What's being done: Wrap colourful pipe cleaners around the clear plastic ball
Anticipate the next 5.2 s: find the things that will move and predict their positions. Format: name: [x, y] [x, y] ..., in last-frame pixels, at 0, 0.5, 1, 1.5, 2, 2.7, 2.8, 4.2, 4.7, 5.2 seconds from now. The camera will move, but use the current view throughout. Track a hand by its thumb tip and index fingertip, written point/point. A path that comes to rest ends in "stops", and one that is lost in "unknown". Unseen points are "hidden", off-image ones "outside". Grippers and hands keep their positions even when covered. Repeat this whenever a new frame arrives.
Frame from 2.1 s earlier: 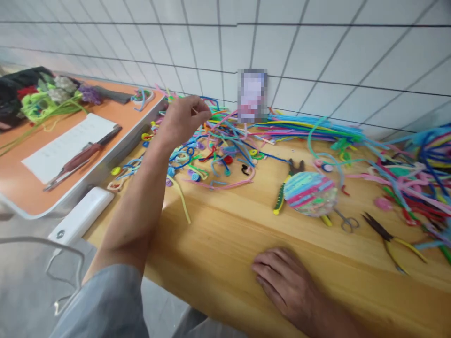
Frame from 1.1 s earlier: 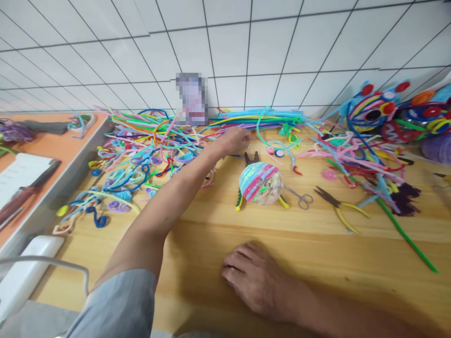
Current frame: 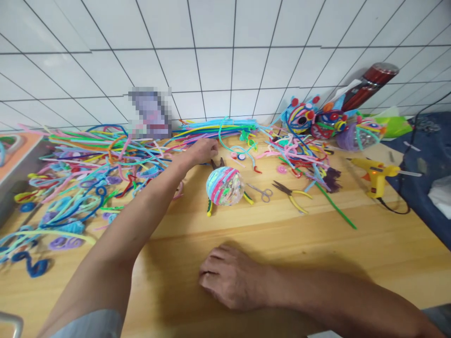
bunch of multicoloured pipe cleaners: [102, 147] [102, 147] [102, 147] [102, 147] [102, 147] [102, 147] [102, 147] [75, 127] [72, 115] [68, 102]
left hand: [212, 153]/[216, 154] [214, 152]/[215, 154] [216, 152]/[215, 154] [196, 149]/[201, 149] [155, 170]/[159, 168] [112, 183]/[114, 167] [107, 180]/[112, 167] [87, 130]/[85, 124] unknown
right hand: [204, 289]/[206, 285] [203, 288]/[206, 284] [203, 287]/[206, 283] [201, 286]/[204, 281] [201, 286]/[204, 282] [199, 285]/[196, 287] [200, 284]/[195, 287] [201, 280]/[195, 284] stops

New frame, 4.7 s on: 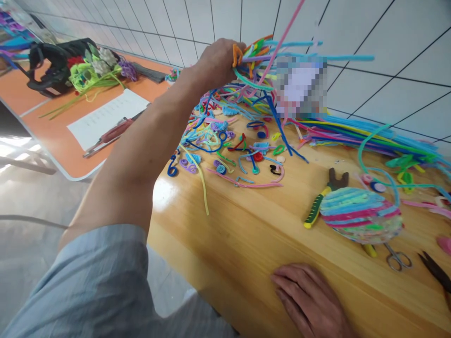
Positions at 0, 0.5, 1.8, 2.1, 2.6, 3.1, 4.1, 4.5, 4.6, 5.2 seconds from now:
bunch of multicoloured pipe cleaners: [244, 66] [252, 51] [244, 115] [234, 108] [236, 103] [239, 109] stops

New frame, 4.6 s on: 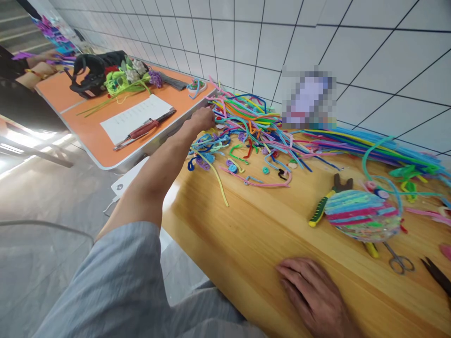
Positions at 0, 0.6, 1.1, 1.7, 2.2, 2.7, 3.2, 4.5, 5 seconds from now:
left hand: [214, 126]/[214, 121] [270, 120]/[267, 124] [338, 160]/[343, 166] [335, 166]/[342, 170] [335, 165]/[340, 170] [340, 164]/[342, 169] [335, 165]/[340, 171] [334, 169]/[342, 172] [339, 172]/[344, 174]

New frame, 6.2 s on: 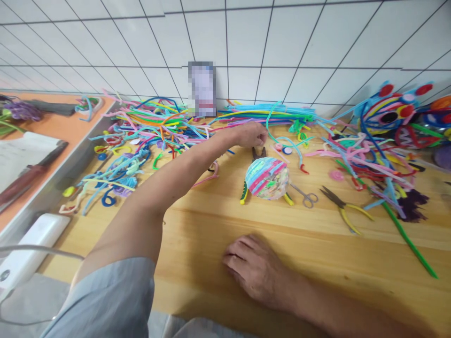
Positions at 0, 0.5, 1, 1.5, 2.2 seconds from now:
left hand: [258, 143]/[262, 146] [258, 146]/[261, 146] [256, 143]/[261, 145] [250, 128]/[258, 131] [129, 135]/[130, 121]

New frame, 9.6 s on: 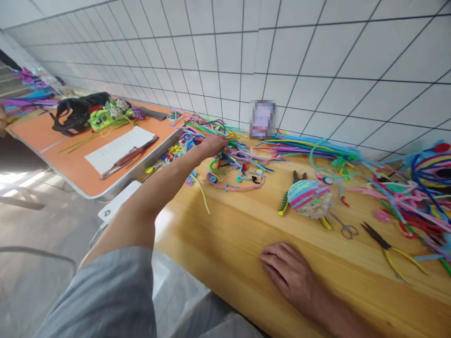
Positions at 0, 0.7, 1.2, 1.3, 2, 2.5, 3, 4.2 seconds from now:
left hand: [220, 146]/[226, 147] [232, 146]/[241, 131] [247, 170]/[248, 167] [250, 174]/[251, 171] [311, 223]/[313, 181] [307, 216]/[314, 183] [296, 196]/[295, 187] [311, 304]/[283, 282]
right hand: [267, 261]/[260, 262] [266, 261]/[259, 261] [262, 260]/[259, 262] [261, 260]/[259, 263] [259, 259]/[258, 259] [258, 262]/[258, 261] [260, 263]/[260, 262] [292, 273]/[289, 285]

